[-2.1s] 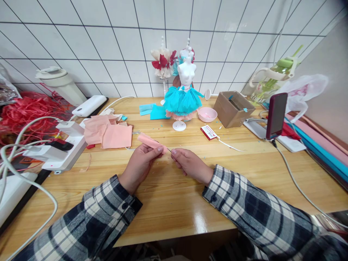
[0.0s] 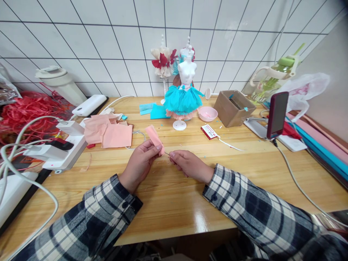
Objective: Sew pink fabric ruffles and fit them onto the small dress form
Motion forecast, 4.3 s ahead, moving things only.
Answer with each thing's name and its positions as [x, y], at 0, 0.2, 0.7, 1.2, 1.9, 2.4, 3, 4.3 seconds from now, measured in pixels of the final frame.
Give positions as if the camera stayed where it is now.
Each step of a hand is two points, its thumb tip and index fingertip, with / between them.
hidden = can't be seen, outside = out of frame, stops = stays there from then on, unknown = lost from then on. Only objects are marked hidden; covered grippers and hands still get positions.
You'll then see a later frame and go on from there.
pink fabric piece: [155, 139] [155, 139] [155, 139] [153, 139] [155, 139] [115, 129] stops
black thread snips: [168, 154] [168, 154] [168, 154] [168, 154] [169, 154] [197, 140] [204, 138] [204, 138]
left hand: [163, 146]/[162, 148] [163, 146]/[161, 148] [163, 147]/[161, 148] [161, 146]/[160, 147] [162, 146]/[162, 148] [126, 132]/[123, 136] [123, 132]/[124, 135] [127, 136]/[127, 138]
right hand: [169, 152]/[174, 164] [169, 153]/[174, 164] [169, 153]/[175, 164] [169, 153]/[175, 164] [170, 153]/[174, 164] [193, 140]/[192, 140] [167, 158]/[176, 139] [168, 186]/[156, 167]

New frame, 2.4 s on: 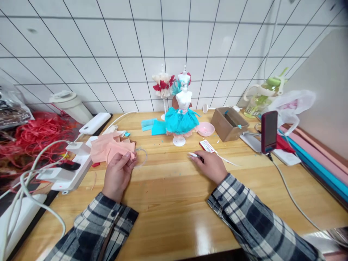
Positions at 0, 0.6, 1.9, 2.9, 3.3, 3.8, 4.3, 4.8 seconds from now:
right hand: [193, 157]/[193, 156] [169, 176]/[178, 156] [171, 208]/[160, 188] [137, 213]/[138, 186] [151, 211]/[146, 189] [137, 210]/[139, 186] [139, 206]/[140, 198] [153, 195]/[153, 198]

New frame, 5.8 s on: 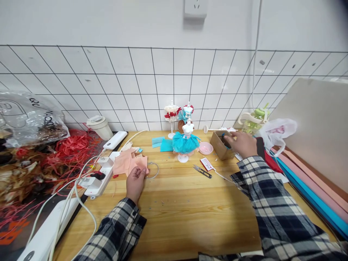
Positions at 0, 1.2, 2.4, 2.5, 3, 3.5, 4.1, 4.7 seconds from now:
pink fabric piece: [139, 165] [139, 165] [138, 165] [138, 165] [158, 177] [178, 195] [176, 201] [178, 195]
left hand: [146, 169]/[145, 169] [146, 169]/[145, 170] [146, 169]/[145, 170] [146, 169]/[145, 170] [160, 179]/[163, 183] [174, 198]/[177, 196] [171, 199]/[172, 191] [176, 197]/[177, 195]
right hand: [228, 137]/[231, 134] [158, 210]/[156, 194] [231, 134]/[228, 130] [230, 137]/[230, 130] [189, 189]/[185, 182] [183, 195]/[181, 197] [182, 201]/[180, 203] [186, 198]/[184, 200]

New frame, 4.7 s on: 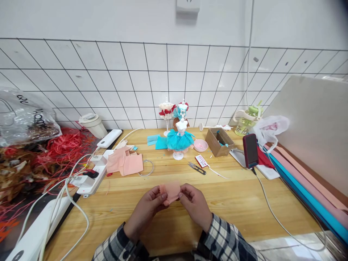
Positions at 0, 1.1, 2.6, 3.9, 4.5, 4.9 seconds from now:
pink fabric piece: [171, 192] [172, 191] [173, 195] [162, 191] [158, 188] [160, 188]
left hand: [168, 193]/[170, 192] [167, 195]/[166, 184] [165, 197]/[160, 176] [160, 182]/[157, 192] [154, 178]/[153, 189] [156, 178]/[153, 189]
right hand: [178, 194]/[177, 197] [176, 192]/[173, 192] [185, 188]/[184, 191] [170, 206]/[167, 201] [168, 207]/[165, 206] [168, 212]/[162, 215]

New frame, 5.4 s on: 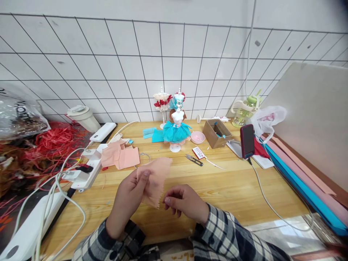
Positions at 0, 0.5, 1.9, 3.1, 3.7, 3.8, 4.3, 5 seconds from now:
pink fabric piece: [155, 181] [151, 197] [163, 173] stops
thin white tape strip: [215, 165] [215, 165] [215, 164] [215, 164] [228, 160] [227, 160] [227, 161] hidden
left hand: [150, 171]/[147, 183] [148, 186]/[152, 192] [182, 200]/[188, 197] [213, 166]/[214, 168] [205, 167]/[209, 164] [203, 169]/[209, 165] [203, 169]/[205, 167] [157, 188]/[159, 191]
right hand: [163, 199]/[164, 202] [226, 128]/[227, 123] [226, 166]/[228, 169] [214, 168]/[213, 167] [223, 163]/[233, 150] [221, 165]/[232, 150] [224, 165]/[234, 150] [187, 176]/[181, 166]

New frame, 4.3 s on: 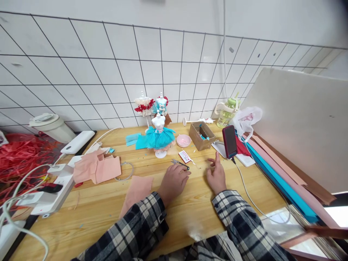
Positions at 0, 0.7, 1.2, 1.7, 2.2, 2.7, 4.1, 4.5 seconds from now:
thin white tape strip: [211, 164] hidden hidden hidden hidden hidden [164, 176] [155, 187]
left hand: [188, 174]/[191, 172] [139, 201]/[142, 203] [151, 182]/[154, 188] [151, 184]/[152, 189] [150, 184]/[154, 190] [148, 184]/[153, 188] [150, 187]/[154, 188] [158, 191]/[161, 192]
right hand: [210, 168]/[218, 151] [172, 184]/[165, 173] [160, 186]/[151, 179] [158, 188]/[150, 183] [158, 188]/[149, 184] [155, 189]/[147, 183] [169, 173]/[169, 175] [157, 187]/[157, 188]

